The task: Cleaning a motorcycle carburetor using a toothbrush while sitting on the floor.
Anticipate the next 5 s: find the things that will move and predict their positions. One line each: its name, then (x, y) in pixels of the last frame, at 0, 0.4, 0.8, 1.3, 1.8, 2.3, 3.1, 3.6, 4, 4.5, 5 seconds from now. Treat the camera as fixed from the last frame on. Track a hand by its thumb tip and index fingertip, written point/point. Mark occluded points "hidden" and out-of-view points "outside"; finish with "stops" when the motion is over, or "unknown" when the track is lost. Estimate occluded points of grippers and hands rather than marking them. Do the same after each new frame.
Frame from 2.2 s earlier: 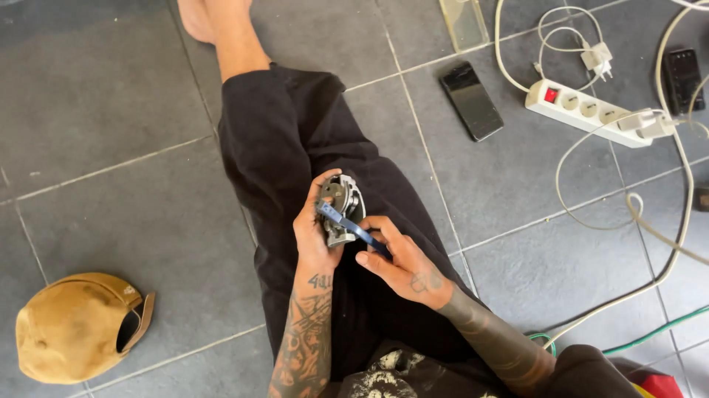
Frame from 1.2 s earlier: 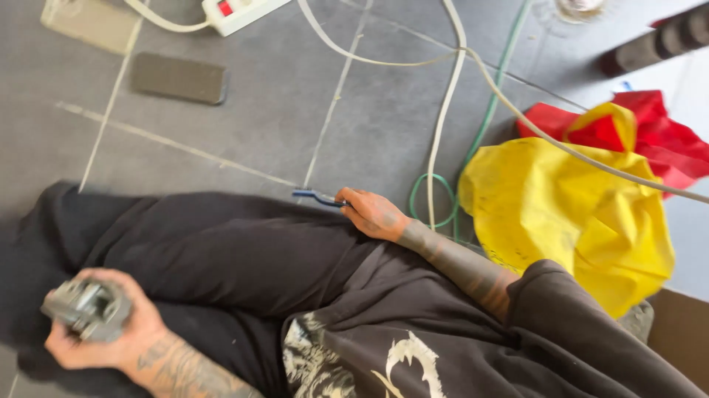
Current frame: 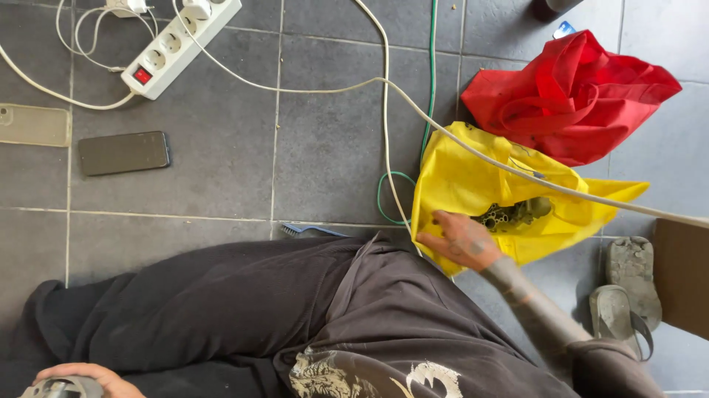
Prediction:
small round metal carburetor part: (64, 389) (52, 397) outside outside outside outside outside stops
grey metal carburetor body: (521, 212) (521, 212) (510, 212) (556, 221) (256, 236) (59, 377) outside outside outside (154, 396) outside
yellow fabric bag: (510, 199) (520, 206) (518, 208) (444, 159) stops
left hand: (61, 395)/(35, 389) outside/(31, 393) outside outside unknown
right hand: (415, 236)/(432, 221) (518, 205)/(537, 173) (508, 214)/(518, 212) (554, 207)/(523, 191) (248, 203)/(216, 227) (77, 375)/(56, 339) outside/(132, 394) outside outside (243, 239)/(228, 224) (317, 231)/(320, 224)

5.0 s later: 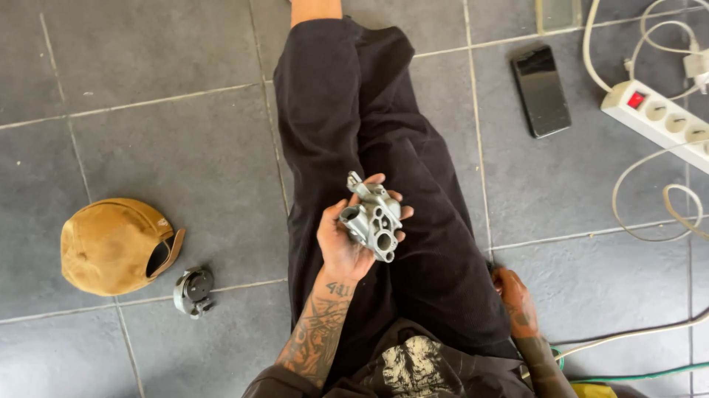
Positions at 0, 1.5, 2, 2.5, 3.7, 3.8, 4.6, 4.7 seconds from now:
blue toothbrush: (495, 279) (424, 206) (440, 172) (414, 197) (430, 192) (420, 211) stops
grey metal carburetor body: (372, 218) (371, 200) (372, 186) (370, 183) (362, 182) stops
left hand: (347, 201)/(384, 179) (341, 168)/(395, 158) (341, 157)/(393, 143) (340, 157)/(390, 143) (328, 154)/(378, 143) stops
right hand: (489, 286)/(492, 285) (400, 218)/(388, 220) (416, 182)/(406, 181) (395, 204)/(388, 207) (403, 206)/(392, 193) (396, 217)/(384, 209) (403, 213)/(394, 209) (398, 214)/(390, 205)

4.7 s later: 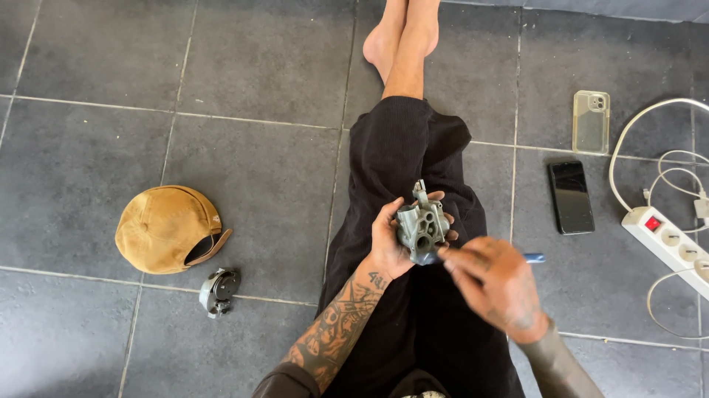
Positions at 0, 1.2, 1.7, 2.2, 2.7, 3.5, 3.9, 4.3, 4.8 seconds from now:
blue toothbrush: (481, 258) (488, 244) (495, 227) (488, 231) (470, 237) (468, 247) (477, 248) stops
right hand: (450, 260)/(445, 250) (446, 260)/(443, 251) (450, 246)/(449, 235) (448, 245)/(447, 232) (439, 246)/(437, 231) (437, 248)/(433, 233) (437, 251)/(435, 234) (444, 245)/(440, 228) (445, 248)/(442, 232)

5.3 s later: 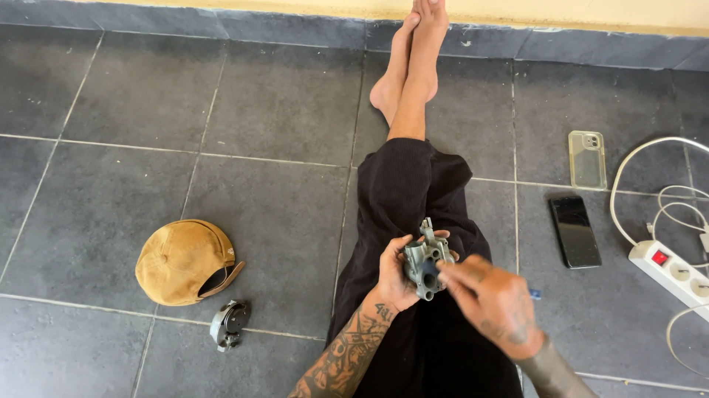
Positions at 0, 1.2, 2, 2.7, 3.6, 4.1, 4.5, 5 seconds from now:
blue toothbrush: (481, 282) (478, 291) (481, 297) (508, 291) (486, 284) (502, 286) (484, 288) (512, 270)
right hand: (447, 276)/(445, 260) (443, 289)/(439, 274) (453, 299)/(448, 281) (472, 286)/(465, 272) (466, 282)/(463, 274) (467, 280)/(464, 271) (462, 287)/(458, 272) (473, 271)/(469, 267)

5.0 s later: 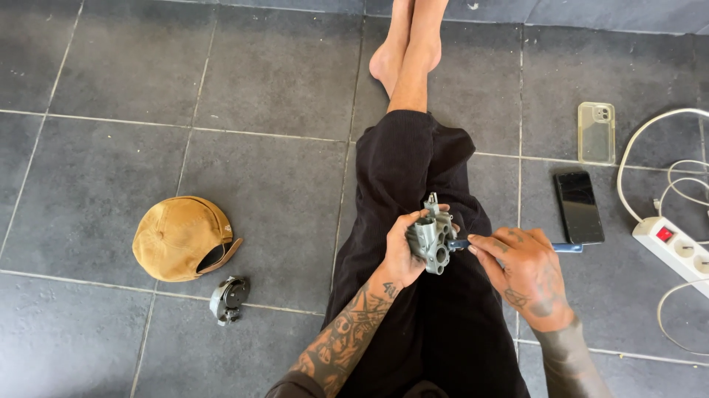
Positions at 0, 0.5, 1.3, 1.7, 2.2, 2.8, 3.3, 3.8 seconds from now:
blue toothbrush: (515, 247) (503, 264) (505, 260) (488, 273) (483, 271) (482, 262) (517, 239) (507, 280)
grey metal carburetor body: (432, 235) (433, 238) (433, 236) (432, 244) (431, 235) (434, 238) (433, 245) (440, 256)
left hand: (421, 212)/(451, 206) (420, 215)/(448, 209) (420, 214)/(448, 208) (421, 219)/(453, 217) (413, 212)/(449, 213) (418, 215)/(454, 216) (422, 224)/(450, 215) (435, 250)/(448, 223)
right hand: (476, 247)/(471, 243) (470, 260)/(467, 244) (468, 253)/(471, 242) (465, 269)/(458, 260) (454, 278)/(449, 264) (450, 273)/(450, 256) (474, 251)/(477, 238) (491, 289)/(490, 277)

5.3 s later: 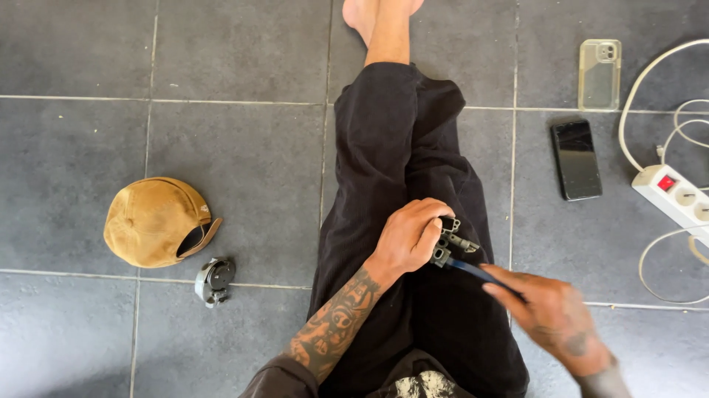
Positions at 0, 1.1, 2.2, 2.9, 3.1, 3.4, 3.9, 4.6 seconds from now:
blue toothbrush: (487, 277) (491, 276) (492, 299) (512, 303) (498, 298) (497, 301) (510, 310) (525, 315)
grey metal carburetor body: (445, 240) (440, 249) (446, 271) (480, 264) (465, 261) (463, 271) (467, 282) (468, 284)
left hand: (437, 220)/(451, 219) (425, 239)/(446, 228) (431, 253)/(478, 221) (453, 265)/(487, 219) (429, 228)/(472, 210) (432, 239)/(470, 228) (446, 247)/(472, 244) (447, 252)/(469, 251)
right hand: (493, 297)/(485, 269) (502, 283)/(520, 310) (494, 304)/(476, 302) (520, 310)/(500, 310) (506, 309)/(492, 304) (502, 312)/(501, 318) (509, 315)/(517, 313) (508, 315)/(514, 306)

